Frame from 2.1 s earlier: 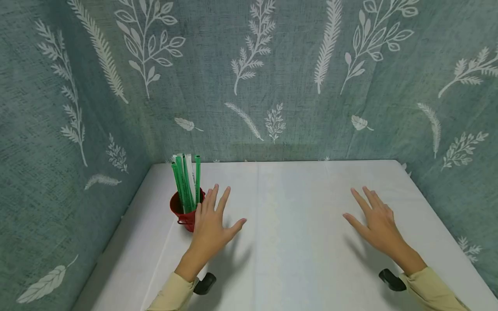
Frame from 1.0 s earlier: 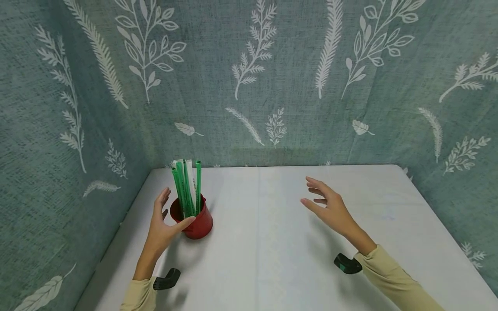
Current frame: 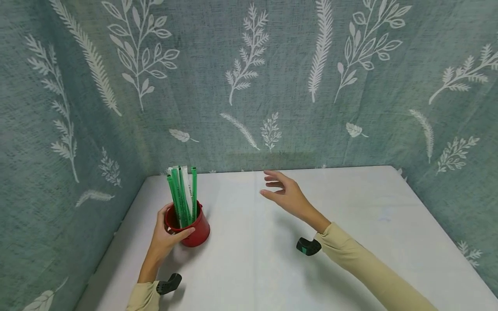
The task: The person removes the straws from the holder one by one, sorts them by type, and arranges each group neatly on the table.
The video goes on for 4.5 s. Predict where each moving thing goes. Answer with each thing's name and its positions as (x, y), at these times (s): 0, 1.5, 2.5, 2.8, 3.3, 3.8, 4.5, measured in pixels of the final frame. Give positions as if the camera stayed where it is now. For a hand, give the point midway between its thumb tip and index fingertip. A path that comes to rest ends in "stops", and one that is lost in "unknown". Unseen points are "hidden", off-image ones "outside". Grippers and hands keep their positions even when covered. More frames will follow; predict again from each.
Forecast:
green wrapped straw: (195, 195) (195, 195) (195, 195) (194, 194) (200, 186) (200, 170) (214, 171)
right hand: (256, 181) (196, 186) (189, 196) (189, 194) (194, 182) (195, 164) (207, 160)

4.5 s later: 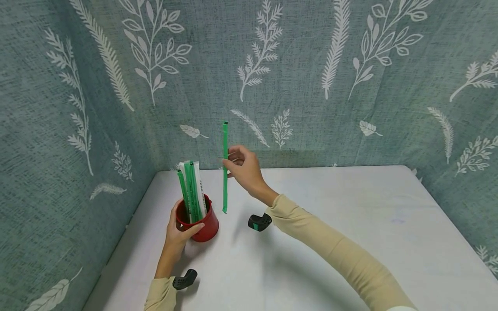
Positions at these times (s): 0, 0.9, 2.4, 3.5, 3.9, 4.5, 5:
green wrapped straw: (226, 168) (240, 184) (256, 213) (259, 210) stops
right hand: (218, 157) (231, 169) (249, 198) (228, 179) (217, 179) (192, 183) (188, 187)

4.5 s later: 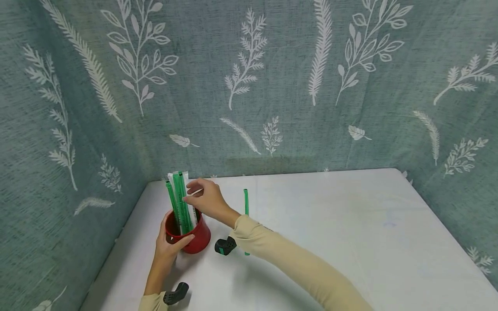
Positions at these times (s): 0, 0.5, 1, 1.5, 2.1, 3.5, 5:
green wrapped straw: (184, 201) (184, 201) (180, 201) (175, 203) (191, 188) (219, 176) (243, 189)
right hand: (181, 193) (176, 196) (176, 201) (172, 205) (182, 186) (212, 166) (234, 179)

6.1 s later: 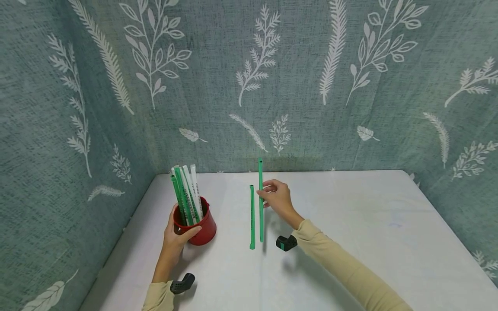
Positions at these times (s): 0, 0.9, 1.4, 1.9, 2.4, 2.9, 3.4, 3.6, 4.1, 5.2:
green wrapped straw: (261, 200) (259, 210) (256, 213) (258, 216) stops
right hand: (253, 188) (253, 198) (252, 202) (254, 205) (255, 200) (244, 194) (236, 192) (228, 193) (213, 192) (183, 190)

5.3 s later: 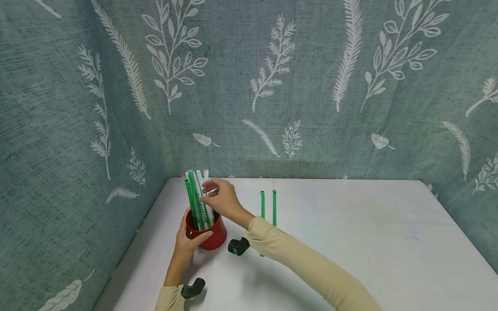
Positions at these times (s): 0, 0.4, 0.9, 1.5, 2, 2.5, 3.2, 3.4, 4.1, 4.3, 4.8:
green wrapped straw with bent tip: (192, 206) (192, 206) (190, 206) (185, 212) (185, 214) (184, 216) (193, 202) (196, 198) (209, 181) (212, 178) (224, 175)
right hand: (196, 191) (187, 189) (181, 198) (181, 209) (181, 213) (180, 216) (186, 198) (190, 192) (203, 173) (208, 169) (219, 166)

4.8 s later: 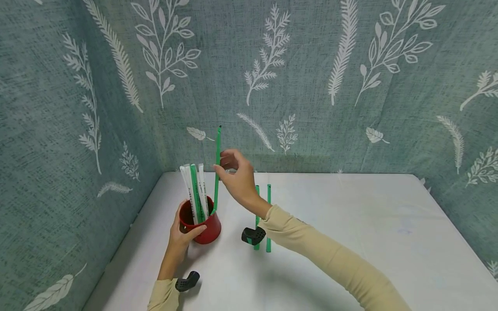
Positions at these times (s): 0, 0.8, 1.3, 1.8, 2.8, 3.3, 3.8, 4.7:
green wrapped straw with bent tip: (217, 170) (235, 175) (245, 177) (252, 181) (264, 190) (271, 196) (273, 202) (278, 210)
right hand: (211, 161) (229, 164) (239, 165) (246, 168) (258, 176) (264, 180) (267, 185) (270, 193)

